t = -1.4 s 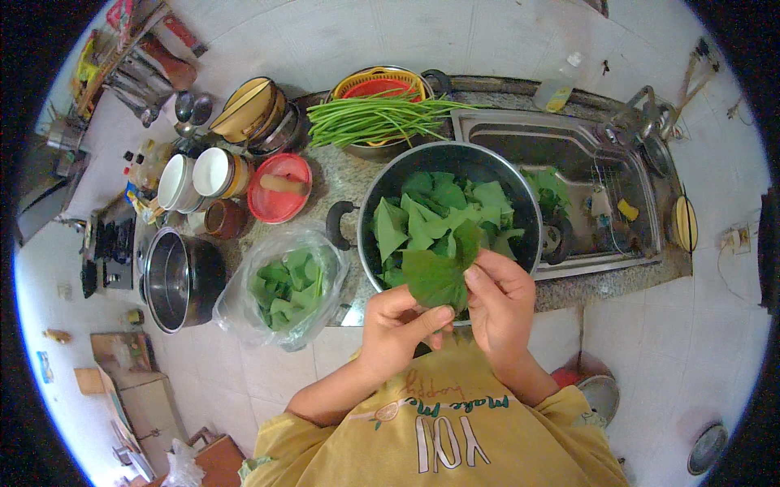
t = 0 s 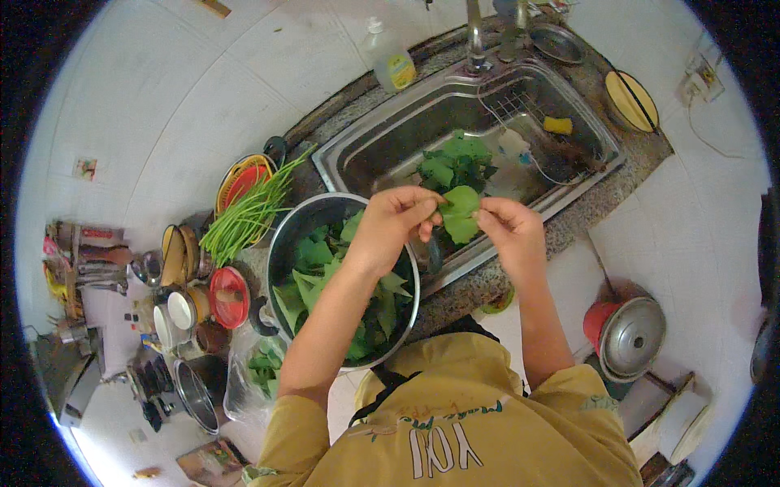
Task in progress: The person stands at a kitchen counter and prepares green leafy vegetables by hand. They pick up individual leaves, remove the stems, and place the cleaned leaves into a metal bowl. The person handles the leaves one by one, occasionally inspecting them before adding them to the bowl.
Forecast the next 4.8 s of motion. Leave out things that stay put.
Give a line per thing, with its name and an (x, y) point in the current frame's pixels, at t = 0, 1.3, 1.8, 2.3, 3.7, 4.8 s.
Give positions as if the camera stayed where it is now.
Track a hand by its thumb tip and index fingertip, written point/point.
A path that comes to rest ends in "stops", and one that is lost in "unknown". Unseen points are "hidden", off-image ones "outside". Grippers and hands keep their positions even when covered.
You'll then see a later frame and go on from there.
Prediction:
large broad green leaf: hidden hidden hidden (267, 360) (259, 330) (381, 247)
left hand: (431, 202)/(439, 202) (265, 336)/(259, 329) (287, 352)/(278, 345) (258, 355)/(255, 354) (247, 350)/(253, 342) (355, 280)/(361, 233)
right hand: (478, 215)/(475, 203) (392, 189)/(396, 153) (327, 252)/(325, 241) (330, 273)/(329, 262) (285, 325)/(272, 301) (392, 218)/(377, 184)

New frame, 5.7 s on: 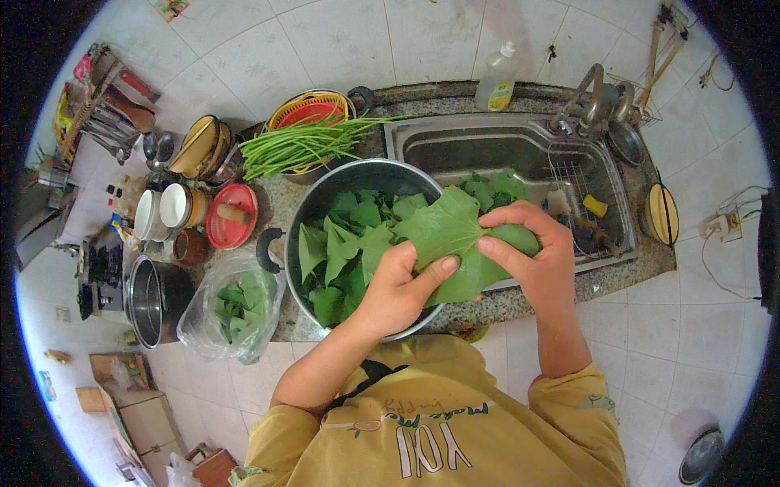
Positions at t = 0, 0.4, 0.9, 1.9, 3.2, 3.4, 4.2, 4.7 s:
large broad green leaf: (457, 243) (467, 260) (478, 265) (483, 228) (458, 238) (447, 251) (377, 242) (377, 242)
left hand: (457, 263)/(467, 237) (450, 242)/(459, 199) (457, 206)/(457, 202) (505, 227)/(504, 206) (482, 224)/(482, 216) (474, 224)/(480, 219) (345, 241)/(331, 214) (254, 302)/(251, 298)
right hand: (484, 247)/(488, 223) (477, 257)/(478, 228) (496, 254)/(504, 221) (518, 220)/(515, 209) (497, 226)/(499, 215) (493, 225)/(489, 217) (540, 182)/(546, 167) (509, 189)/(510, 175)

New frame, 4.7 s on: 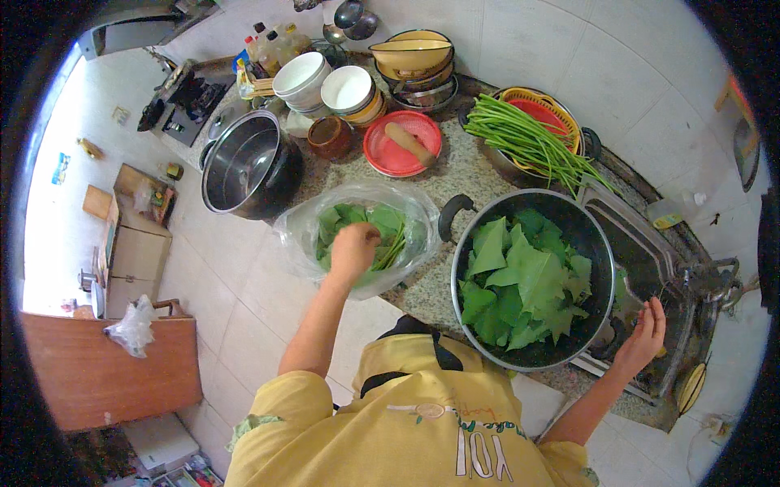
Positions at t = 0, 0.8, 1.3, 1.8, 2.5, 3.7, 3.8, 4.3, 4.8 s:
bunch of leafy green stalks: (390, 250) (382, 237) (308, 212) (300, 202) (393, 219) (392, 230) stops
green leaf with small holes: hidden hidden hidden hidden hidden (481, 327) (486, 323) (523, 323) (541, 317)
long green leaf stem: hidden hidden hidden hidden hidden (589, 293) (592, 294) (632, 322) (584, 386)
left hand: (379, 241)/(376, 235) (376, 252)/(374, 239) (302, 225)/(314, 215) (317, 199)/(323, 183) (389, 217)/(392, 206) (467, 331)/(519, 276) (487, 304)/(523, 284) (508, 318)/(545, 297) (494, 330)/(515, 336)
right hand: (650, 310)/(654, 299) (636, 307)/(639, 298) (627, 295)/(627, 286) (590, 286)/(590, 276) (546, 297)/(544, 287) (626, 305)/(619, 297) (626, 306)/(623, 292) (543, 336)/(622, 291) (554, 349)/(587, 332)

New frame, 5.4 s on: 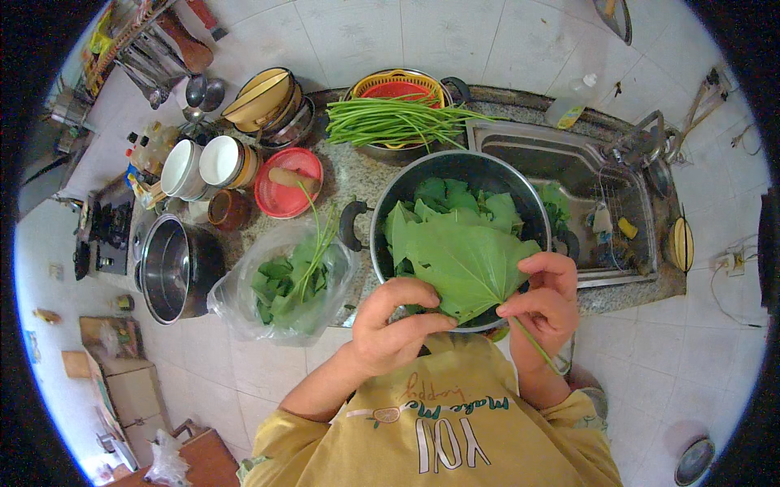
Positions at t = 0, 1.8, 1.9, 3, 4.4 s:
green leaf with small holes: (469, 265) (513, 251) (518, 253) (553, 205) (553, 205)
long green leaf stem: (536, 345) (598, 316) (603, 316) (631, 258) (516, 244)
left hand: (428, 322)/(446, 319) (536, 283)/(553, 270) (542, 282)/(558, 271) (576, 202)/(575, 200) (492, 255)/(493, 239)
right hand: (497, 303)/(501, 309) (563, 295)/(571, 287) (571, 292)/(574, 284) (619, 255)/(619, 249) (503, 252)/(510, 238)

